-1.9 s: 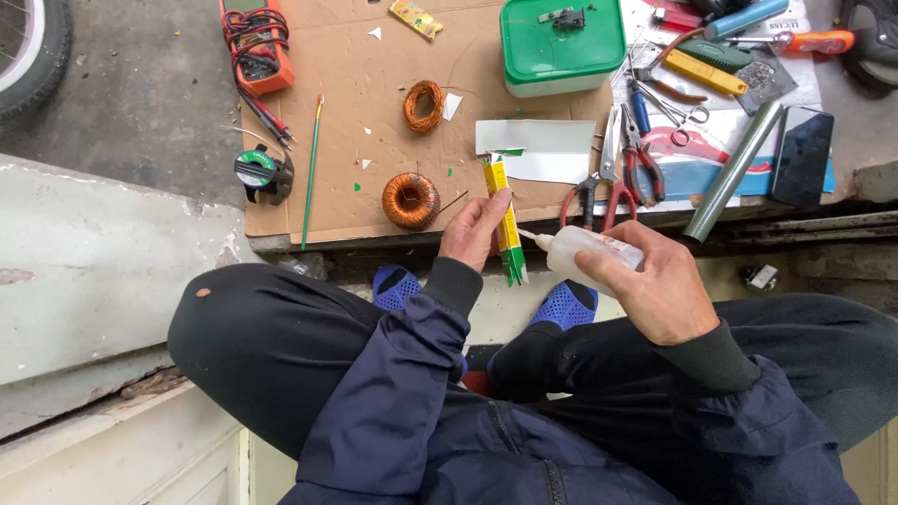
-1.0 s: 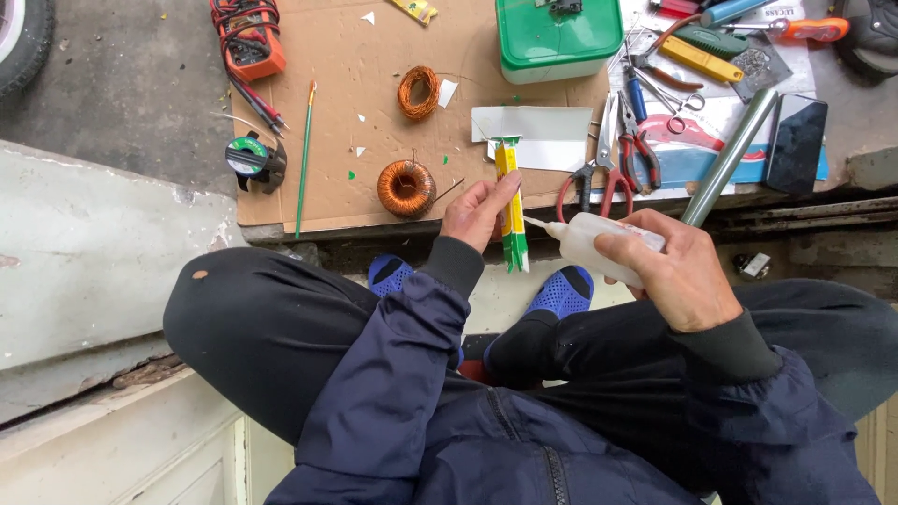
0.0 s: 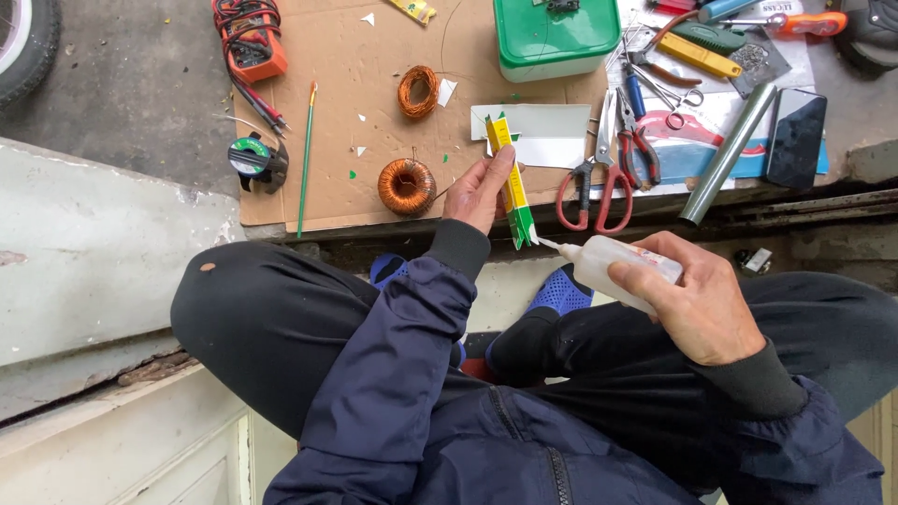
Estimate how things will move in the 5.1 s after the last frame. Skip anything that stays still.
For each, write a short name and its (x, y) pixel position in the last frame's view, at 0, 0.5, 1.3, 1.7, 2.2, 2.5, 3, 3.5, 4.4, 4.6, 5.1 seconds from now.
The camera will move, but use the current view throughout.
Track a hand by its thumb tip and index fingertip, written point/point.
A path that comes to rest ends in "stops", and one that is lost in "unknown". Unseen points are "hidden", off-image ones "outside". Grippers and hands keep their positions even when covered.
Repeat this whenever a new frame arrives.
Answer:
yellow and green cardboard strip: (511, 181) (510, 181) (500, 186) (497, 188) (506, 186) (514, 193) (536, 217) (548, 224) (531, 230) (531, 235) (524, 238)
translucent glue bottle: (623, 271) (622, 268) (586, 170) (547, 128) (497, 143) stops
left hand: (505, 154)/(517, 162) (502, 153)/(514, 158) (497, 157)/(504, 173) (488, 160)/(495, 176) (517, 171)/(510, 184) (527, 183)/(516, 189) (546, 208)/(538, 210) (502, 199)/(509, 206) (489, 228)/(492, 211) (517, 224)/(514, 205) (511, 204)/(507, 207)
right hand: (622, 273)/(624, 261) (623, 271)/(624, 261) (576, 199)/(597, 159) (537, 146)/(570, 104) (511, 207)/(523, 203) (522, 213)/(525, 217) (542, 233)/(548, 240) (555, 243)/(561, 247) (540, 248)/(546, 252) (543, 251)/(547, 257) (536, 257)/(541, 261)

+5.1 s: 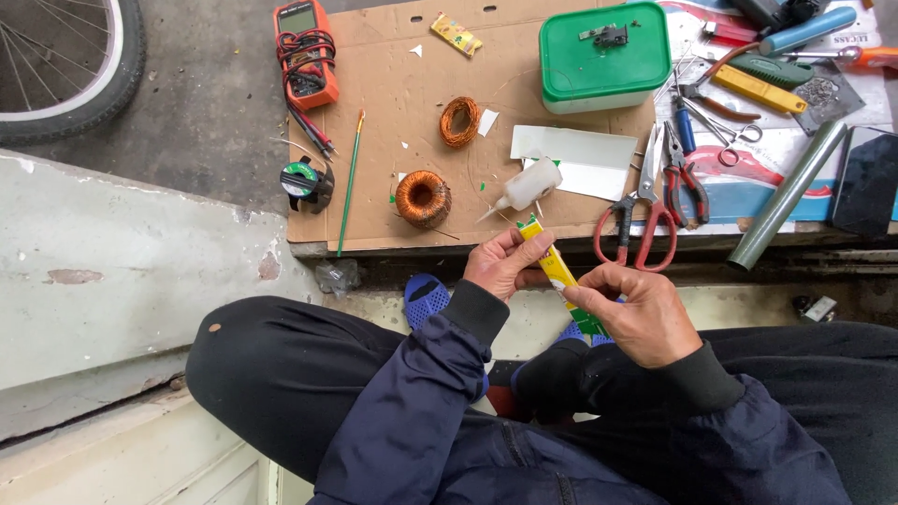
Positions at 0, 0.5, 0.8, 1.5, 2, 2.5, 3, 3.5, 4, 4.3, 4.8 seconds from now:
yellow and green cardboard strip: (558, 274) (571, 248) (579, 248) (576, 248) (580, 247) (599, 268) (595, 271) (598, 271) (598, 269) (572, 266) (538, 269)
thin copper wire strand: hidden hidden hidden hidden (455, 234) (443, 259) (443, 259) (447, 257) (446, 262) (450, 258) (424, 269)
left hand: (546, 238)/(542, 240) (536, 217)/(536, 225) (532, 219)/(535, 223) (526, 218)/(526, 220) (527, 226)/(527, 230) (556, 282)/(548, 291) (556, 285)/(548, 290) (556, 282)/(550, 284) (540, 270)/(544, 273) (521, 255)/(518, 260) (548, 259)/(541, 271)
right hand: (570, 294)/(574, 298) (580, 263)/(591, 264) (591, 264)/(602, 254) (597, 266)/(602, 259) (625, 255)/(631, 254) (652, 247)/(657, 252) (654, 247)/(652, 246) (670, 248)/(665, 249) (677, 253)/(669, 259) (645, 267)/(642, 275) (604, 266)/(602, 275)

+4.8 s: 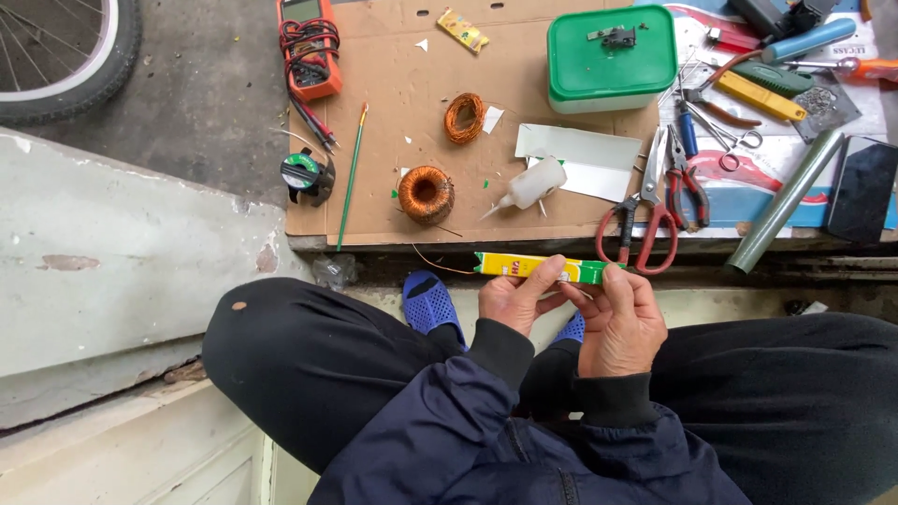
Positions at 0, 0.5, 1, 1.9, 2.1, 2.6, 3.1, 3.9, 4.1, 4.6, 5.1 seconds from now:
yellow and green cardboard strip: (547, 268) (547, 269) (551, 273) (548, 272) (553, 274) (552, 274) (552, 258) (531, 236) (538, 212) (546, 222) (537, 228)
red-handled scissors: (645, 202) (645, 202) (645, 202) (645, 202) (645, 202) (645, 202) (645, 202) (645, 202) (653, 233) (608, 307) (622, 305)
left hand: (558, 259)/(549, 271) (557, 264)/(549, 264) (567, 270)/(557, 276) (557, 261)/(551, 267) (561, 266)/(555, 271) (531, 237)/(532, 243) (550, 243)/(552, 249) (527, 209)/(531, 198) (518, 208)/(530, 198) (538, 235)/(521, 205) (527, 230)/(503, 192)
right hand: (614, 268)/(612, 277) (665, 279)/(617, 278) (590, 284)/(595, 272) (609, 283)/(594, 284) (582, 290)/(582, 284) (577, 295)/(580, 291) (575, 280)/(575, 281) (625, 234)/(655, 233) (635, 238)/(652, 239) (593, 329)/(585, 340) (595, 334)/(589, 320)

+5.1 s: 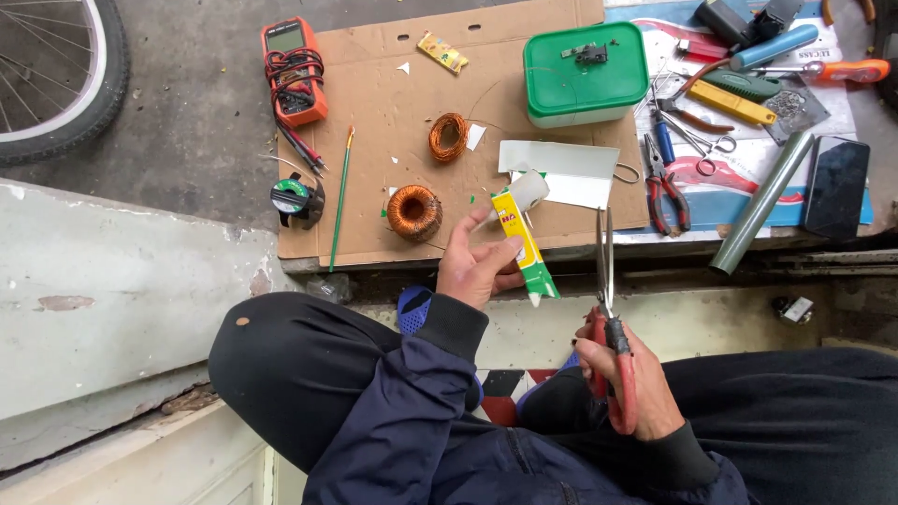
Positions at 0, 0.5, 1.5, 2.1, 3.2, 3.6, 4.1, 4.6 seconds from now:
yellow and green cardboard strip: (522, 244) (509, 198) (511, 207) (517, 213) (535, 235) (528, 231) (509, 198) (444, 136)
red-handled scissors: (608, 316) (615, 315) (545, 291) (550, 296) (560, 300) (580, 288) (687, 171) (689, 173)
thin copper wire strand: hidden hidden (497, 289) (505, 293) (513, 317) (513, 316) (508, 280) (502, 232)
left hand: (512, 246)/(488, 210) (499, 226)/(497, 208) (502, 200)/(501, 202) (511, 207)/(508, 205) (528, 229)/(527, 226) (519, 225)/(522, 222) (510, 198)/(503, 188) (439, 133)/(426, 123)
right hand: (583, 345)/(577, 332) (582, 349)/(583, 323) (529, 320)/(524, 316) (535, 324)/(533, 323) (538, 323)/(540, 334) (555, 317)/(556, 309) (661, 185)/(660, 189) (512, 237)/(504, 236)

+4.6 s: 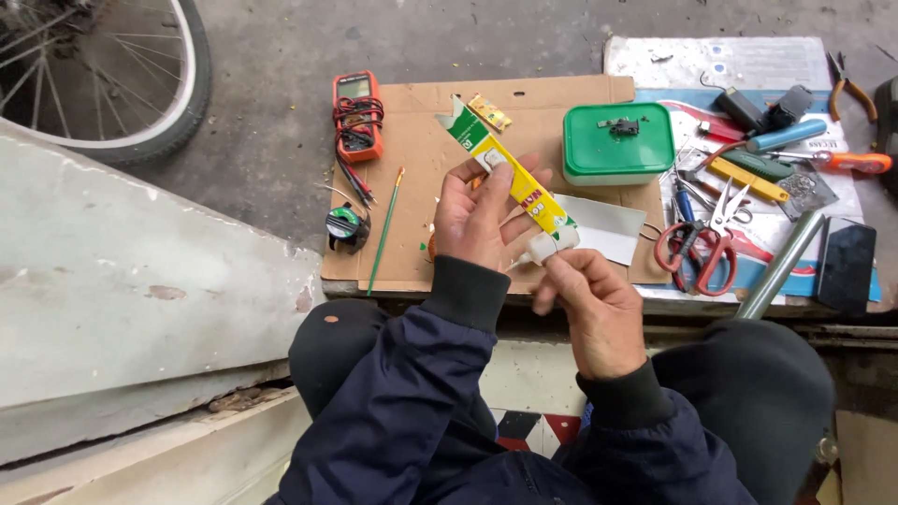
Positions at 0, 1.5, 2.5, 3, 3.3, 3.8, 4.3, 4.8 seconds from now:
yellow and green cardboard strip: (508, 170) (448, 101) (443, 85) (424, 96) (430, 108) (449, 116) (476, 99) (510, 133)
thin copper wire strand: (547, 258) (501, 137) (491, 144) (488, 149) (494, 153) (499, 145) (533, 129) (530, 127)
left hand: (508, 166)/(492, 157) (474, 117)/(479, 115) (444, 46)/(476, 72) (389, 45)/(428, 58) (396, 57)/(429, 66) (415, 61)/(450, 70) (419, 101)/(431, 122) (505, 139)/(515, 126)
right hand: (557, 263)/(548, 262) (513, 141)/(509, 137) (499, 145)/(493, 147) (487, 157)/(479, 173) (499, 160)/(492, 170) (506, 149)/(500, 157) (537, 133)/(533, 146) (540, 132)/(539, 144)

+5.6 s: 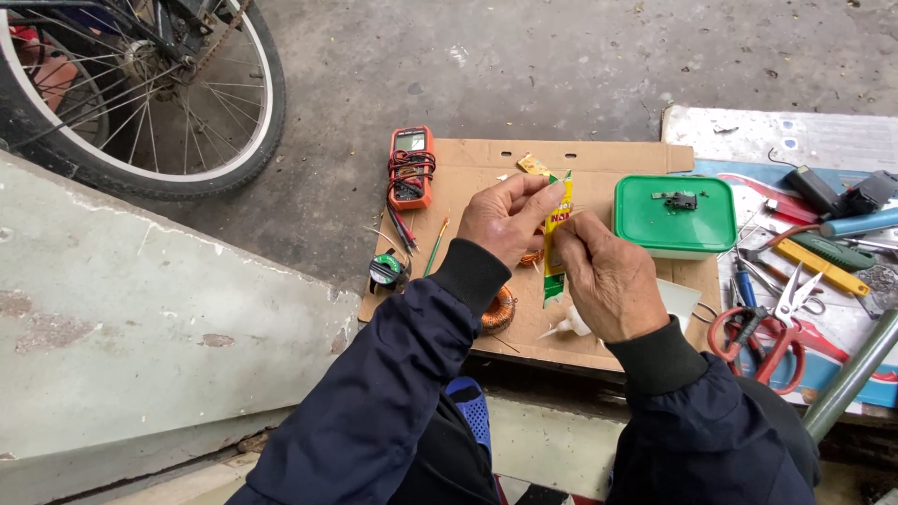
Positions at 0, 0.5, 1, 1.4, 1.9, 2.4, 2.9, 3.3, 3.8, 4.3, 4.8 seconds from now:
yellow and green cardboard strip: (557, 236) (501, 197) (491, 190) (498, 198) (515, 190) (516, 194) (516, 196) (524, 200) (543, 218) (570, 261) (556, 249)
thin copper wire strand: (558, 224) (539, 245) (536, 243) (539, 244) (551, 247) (561, 250) (565, 247) (568, 246) (572, 241) (581, 226) (550, 232)
left hand: (560, 189)/(558, 188) (476, 136)/(475, 147) (447, 131)/(446, 142) (454, 147)/(451, 156) (496, 159)/(506, 160) (492, 160)/(499, 145) (495, 167)/(501, 153) (509, 178)/(510, 166) (530, 208)/(549, 196) (570, 229)/(568, 226) (538, 193)/(544, 195)
right hand: (560, 231)/(556, 240) (546, 246)/(545, 276) (540, 251)/(528, 254) (549, 250)/(532, 238) (563, 251)/(543, 238) (571, 257)/(552, 239) (577, 258)/(559, 234) (580, 258)/(561, 232) (582, 251)/(565, 226) (591, 233)/(575, 225) (557, 231)/(542, 250)

